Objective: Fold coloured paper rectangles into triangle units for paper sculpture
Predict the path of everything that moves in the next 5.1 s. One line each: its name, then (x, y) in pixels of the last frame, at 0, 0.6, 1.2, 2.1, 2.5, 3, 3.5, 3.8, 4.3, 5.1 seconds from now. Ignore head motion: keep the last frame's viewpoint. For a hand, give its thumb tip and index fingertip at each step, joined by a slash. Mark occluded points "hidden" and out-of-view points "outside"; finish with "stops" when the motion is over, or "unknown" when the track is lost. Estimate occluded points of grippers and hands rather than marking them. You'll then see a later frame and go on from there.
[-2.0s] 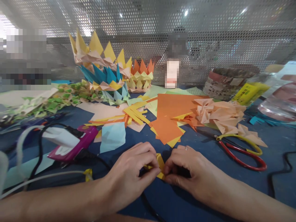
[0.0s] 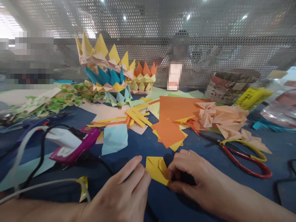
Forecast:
yellow folded paper unit: (157, 169) (157, 170) (152, 182) (162, 172) (164, 167) (165, 167) (165, 166) (164, 166) (162, 169) (164, 166)
left hand: (147, 184)/(147, 187) (150, 153)/(161, 155) (147, 159)/(153, 171) (147, 169)/(158, 165) (155, 175)/(161, 176) (159, 169)/(158, 176) (154, 166)/(156, 174) (155, 166)/(156, 173) (155, 164)/(164, 170) (156, 177)/(165, 175)
right hand: (173, 183)/(174, 183) (174, 183)/(174, 184) (175, 180)/(168, 176) (172, 170)/(169, 167) (171, 172)/(169, 181) (171, 172)/(178, 181) (174, 169)/(176, 177) (175, 169)/(173, 168) (172, 169)/(166, 172) (169, 161)/(171, 163)

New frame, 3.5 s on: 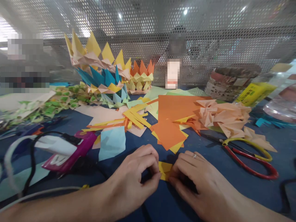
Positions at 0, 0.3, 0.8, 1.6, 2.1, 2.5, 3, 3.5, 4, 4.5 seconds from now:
yellow folded paper unit: (165, 171) (165, 171) (162, 175) (164, 171) (163, 170) (165, 177) (167, 177) (169, 181) (169, 182) (169, 187)
left hand: (154, 171)/(156, 180) (155, 171)/(156, 179) (154, 169)/(164, 175) (156, 185)/(165, 180) (158, 189)/(165, 180) (161, 188)/(166, 184) (164, 205)/(173, 202) (166, 204)/(173, 203) (164, 206)/(174, 199) (160, 184)/(177, 187)
right hand: (175, 174)/(177, 182) (176, 173)/(174, 173) (173, 173)/(166, 177) (170, 164)/(171, 167) (173, 168)/(167, 168) (176, 178)/(168, 185) (180, 177)/(179, 192) (174, 180)/(177, 188) (172, 182)/(177, 186) (173, 181)/(175, 184)

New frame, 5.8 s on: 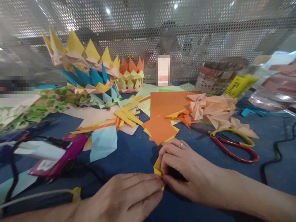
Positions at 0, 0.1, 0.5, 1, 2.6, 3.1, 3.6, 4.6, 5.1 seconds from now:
yellow folded paper unit: (159, 170) (159, 169) (159, 171) (160, 173) (161, 176) (162, 177) (166, 173) (163, 146) (164, 151)
left hand: (158, 201)/(164, 196) (159, 203)/(166, 198) (159, 206)/(165, 196) (162, 216)/(164, 197) unknown
right hand: (164, 174)/(167, 178) (164, 175)/(167, 179) (166, 174)/(166, 178) (168, 169)/(163, 169) (170, 171)/(162, 167) (168, 172)/(162, 164) (172, 162)/(168, 157) (154, 140)/(158, 146) (161, 139)/(168, 139)

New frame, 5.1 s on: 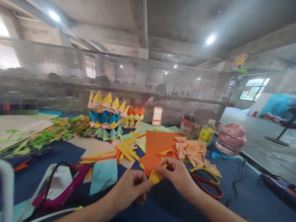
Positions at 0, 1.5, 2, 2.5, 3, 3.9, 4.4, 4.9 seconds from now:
yellow folded paper unit: (156, 176) (174, 156) stops
small orange paper sheet: (150, 162) (151, 165) (152, 165) (149, 174) (149, 172) (150, 175) (151, 178) (151, 179)
left hand: (157, 181)/(147, 191) (151, 177)/(142, 189) (147, 174)/(143, 181) (145, 167)/(140, 176) (146, 166)/(139, 176) unknown
right hand: (155, 167)/(158, 171) (153, 175)/(152, 164) (161, 164)/(154, 165) (160, 159)/(154, 160) (158, 165)/(156, 159) (154, 172)/(159, 176) (153, 173)/(155, 167) (153, 170)/(158, 180)

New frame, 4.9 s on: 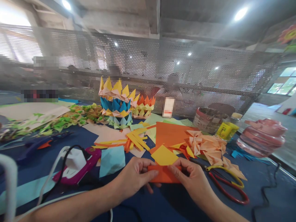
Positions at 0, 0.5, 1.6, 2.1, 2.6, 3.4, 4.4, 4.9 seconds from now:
small orange paper sheet: (165, 174) (164, 179) (161, 179) (159, 174) (156, 169) (158, 175) (162, 174) (166, 166)
left hand: (165, 173)/(163, 173) (166, 182)/(163, 182) (158, 186)/(154, 190) (158, 181)/(155, 186) (154, 177)/(149, 181) (157, 184)/(152, 185) (154, 183)/(152, 183) (152, 172)/(146, 175)
right hand: (167, 164)/(172, 175) (169, 168)/(171, 179) (167, 184)/(162, 166) (169, 180)/(167, 161) (171, 175)/(170, 157) (161, 185)/(161, 182) (164, 178)/(166, 184) (167, 171)/(167, 175)

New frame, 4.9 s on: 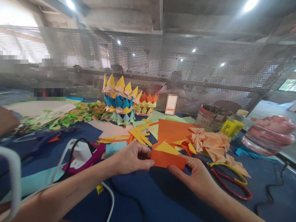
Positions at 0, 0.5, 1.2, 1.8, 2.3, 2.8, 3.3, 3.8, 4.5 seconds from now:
small orange paper sheet: (168, 160) (170, 158) (170, 156) (165, 165) (160, 173) (162, 172) (161, 176) stops
left hand: (153, 165)/(148, 168) (152, 161)/(148, 164) (157, 150)/(155, 156) (158, 169)/(159, 164) (153, 171)/(163, 159) (155, 172)/(159, 176) (152, 177)/(157, 181) (150, 180)/(158, 185) (151, 196)/(155, 202)
right hand: (168, 165)/(169, 169) (169, 162)/(169, 166) (169, 162)/(166, 163) (169, 168)/(168, 166) (170, 178)/(160, 181) (171, 175)/(164, 179) (163, 192)/(165, 193) (164, 179)/(166, 185) (164, 178)/(168, 182)

